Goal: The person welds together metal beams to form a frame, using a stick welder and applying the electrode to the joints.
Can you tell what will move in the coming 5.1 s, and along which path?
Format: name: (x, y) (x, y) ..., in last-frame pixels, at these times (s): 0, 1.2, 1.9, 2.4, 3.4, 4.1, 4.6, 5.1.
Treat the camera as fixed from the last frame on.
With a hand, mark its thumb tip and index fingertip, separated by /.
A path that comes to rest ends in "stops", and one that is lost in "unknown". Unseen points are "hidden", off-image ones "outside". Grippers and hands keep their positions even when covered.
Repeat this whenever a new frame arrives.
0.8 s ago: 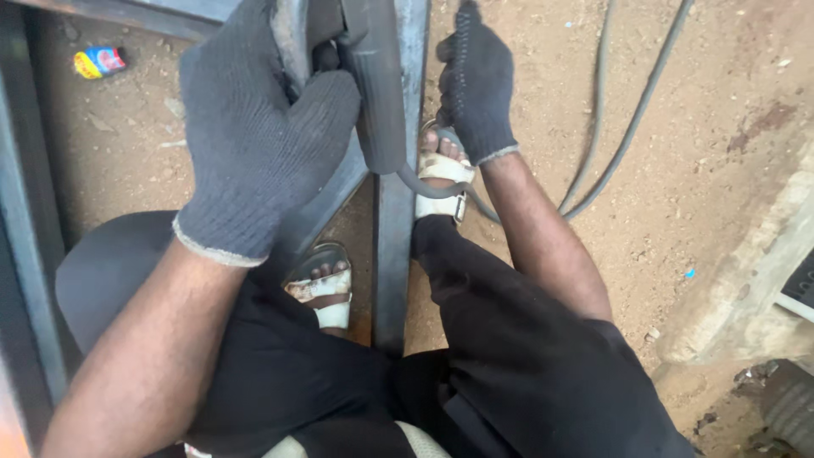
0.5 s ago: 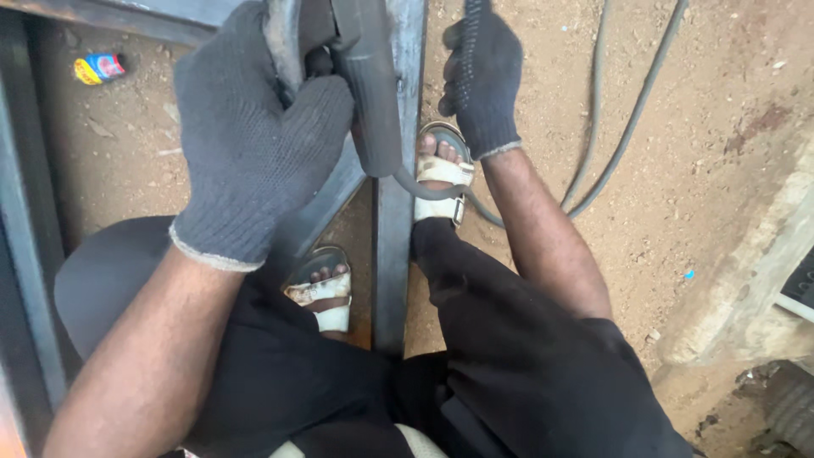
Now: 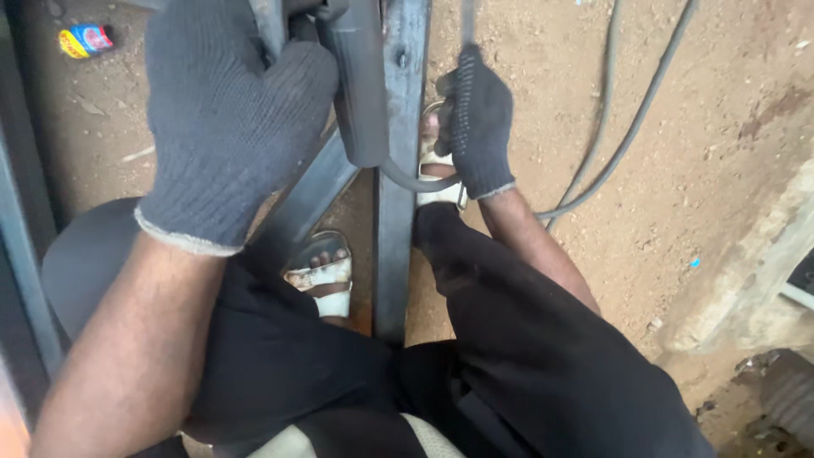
welding electrode holder with rod: (354, 25) (350, 16) (372, 6) (358, 12) (566, 27) outside outside outside
chipping hammer with spring handle: (467, 57) (466, 49) (461, 3) hidden hidden (419, 66) (419, 66) hidden
left hand: (295, 59)/(293, 57) (308, 70)/(292, 62) (315, 53)/(297, 64) (307, 52)/(286, 46) (530, 106)/(501, 74) (339, 198)/(318, 116) (428, 155)/(439, 105) (428, 85)/(415, 37)
right hand: (476, 60)/(452, 90) (474, 56)/(446, 98) (445, 19)/(462, 28) outside (510, 129)/(579, 32) (476, 69)/outside (477, 52)/outside (466, 55)/outside

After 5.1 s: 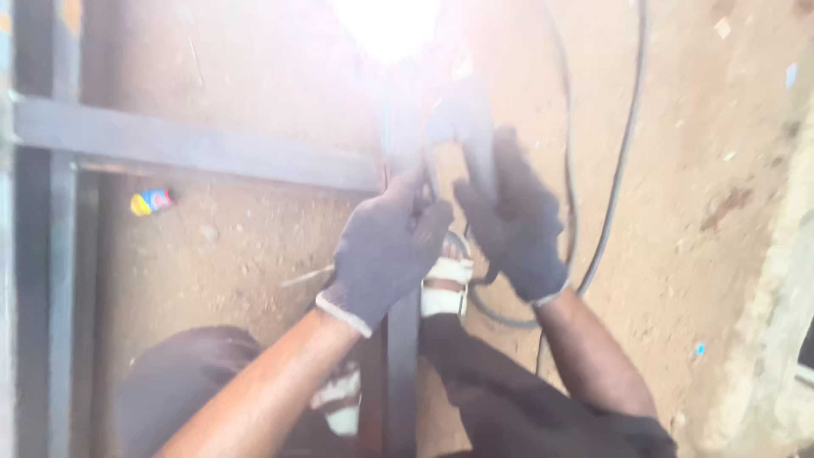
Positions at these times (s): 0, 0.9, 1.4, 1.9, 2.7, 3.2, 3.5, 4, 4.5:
welding electrode holder with rod: (473, 134) (475, 117) (481, 118) (477, 119) (479, 122) (482, 116) (480, 117) (477, 120) (475, 121)
left hand: (443, 205)/(429, 176) (452, 213)/(432, 196) (452, 211)/(433, 193) (455, 215)/(436, 192) (458, 212)/(443, 188) (458, 206)/(442, 172) (457, 213)/(437, 188) stops
right hand: (464, 183)/(507, 127) (462, 190)/(508, 133) (464, 188)/(505, 135) (459, 188)/(509, 131) (462, 189)/(482, 137) (465, 187)/(518, 126) (466, 190)/(513, 136) (462, 191)/(497, 129) (464, 190)/(495, 137)

